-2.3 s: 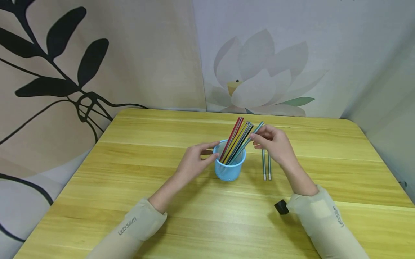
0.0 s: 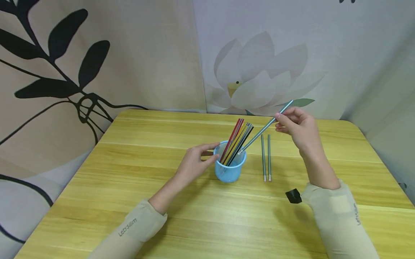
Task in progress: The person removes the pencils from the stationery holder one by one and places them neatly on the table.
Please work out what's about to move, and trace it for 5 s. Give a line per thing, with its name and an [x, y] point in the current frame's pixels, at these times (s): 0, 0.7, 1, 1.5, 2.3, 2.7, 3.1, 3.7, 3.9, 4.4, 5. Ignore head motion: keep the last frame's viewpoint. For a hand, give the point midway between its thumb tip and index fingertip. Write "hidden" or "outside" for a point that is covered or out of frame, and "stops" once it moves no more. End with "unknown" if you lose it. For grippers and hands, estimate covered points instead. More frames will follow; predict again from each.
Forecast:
teal striped pencil: [266, 127] [275, 123] [279, 125] [286, 128] [289, 133] [289, 136] [288, 140] [285, 145] [284, 147] [283, 148] [281, 151]
right hand: [272, 116] [281, 109] [283, 109] [285, 110] [286, 114] [286, 117] [285, 121] [282, 126] [282, 128] [280, 130] [279, 133]

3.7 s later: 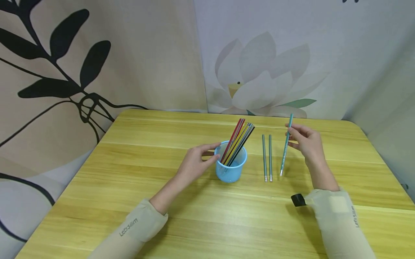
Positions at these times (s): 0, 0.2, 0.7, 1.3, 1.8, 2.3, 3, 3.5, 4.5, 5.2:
teal striped pencil: [286, 145] [286, 147] [286, 149] [282, 152] [280, 153] [279, 154] [277, 156] [277, 157] [277, 159] [277, 163]
right hand: [284, 127] [283, 128] [281, 131] [281, 133] [279, 136] [277, 139] [274, 140] stops

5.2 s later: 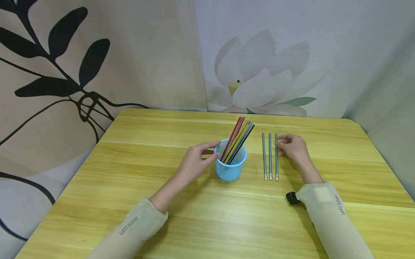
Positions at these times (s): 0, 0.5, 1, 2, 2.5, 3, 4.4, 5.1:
black striped pencil: [241, 145] [241, 145] [241, 145] [241, 145] [241, 145] [241, 144] [254, 135] [266, 127]
right hand: [272, 141] [268, 139] [264, 138] [250, 136] [243, 137] [241, 140] [258, 124] [270, 116]

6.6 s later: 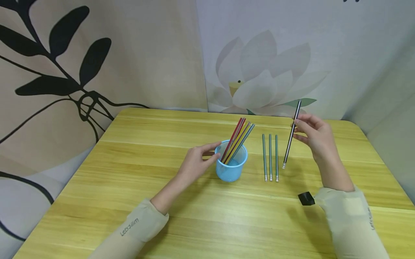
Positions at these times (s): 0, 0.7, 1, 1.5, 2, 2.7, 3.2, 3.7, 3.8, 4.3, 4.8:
black striped pencil: [292, 135] [291, 140] [290, 143] [287, 147] [286, 151] [284, 156] [282, 156] [276, 155] stops
left hand: [217, 149] [217, 149] [217, 149] [217, 149] [217, 148] [223, 150] stops
right hand: [291, 120] [288, 128] [285, 130] [282, 133] [279, 136] [279, 144] [278, 145] [278, 144] [278, 143] [274, 139] [259, 136]

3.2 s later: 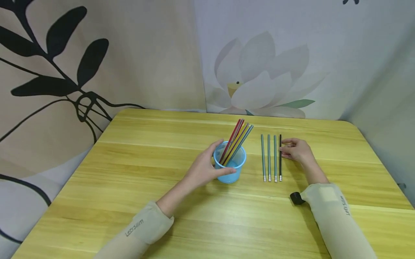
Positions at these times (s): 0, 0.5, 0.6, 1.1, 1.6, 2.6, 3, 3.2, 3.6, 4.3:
teal striped pencil: [241, 145] [241, 145] [241, 145] [241, 145] [241, 145] [238, 144] [240, 141] [245, 137] [258, 129] [277, 125]
right hand: [277, 145] [277, 145] [277, 144] [272, 139] [258, 136] [237, 140] [242, 135] [248, 130] [263, 120] [282, 116]

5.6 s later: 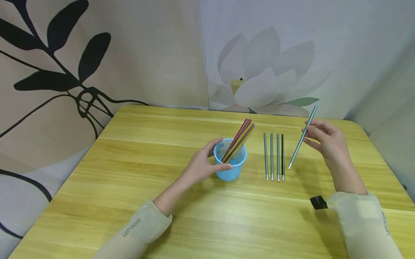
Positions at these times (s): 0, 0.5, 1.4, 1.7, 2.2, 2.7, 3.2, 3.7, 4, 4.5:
teal striped pencil: [303, 137] [298, 144] [293, 152] [291, 154] [289, 157] stops
right hand: [303, 125] [297, 132] [289, 141] [287, 143] [286, 146] [285, 147] [285, 147] [285, 147] [284, 145] [278, 142]

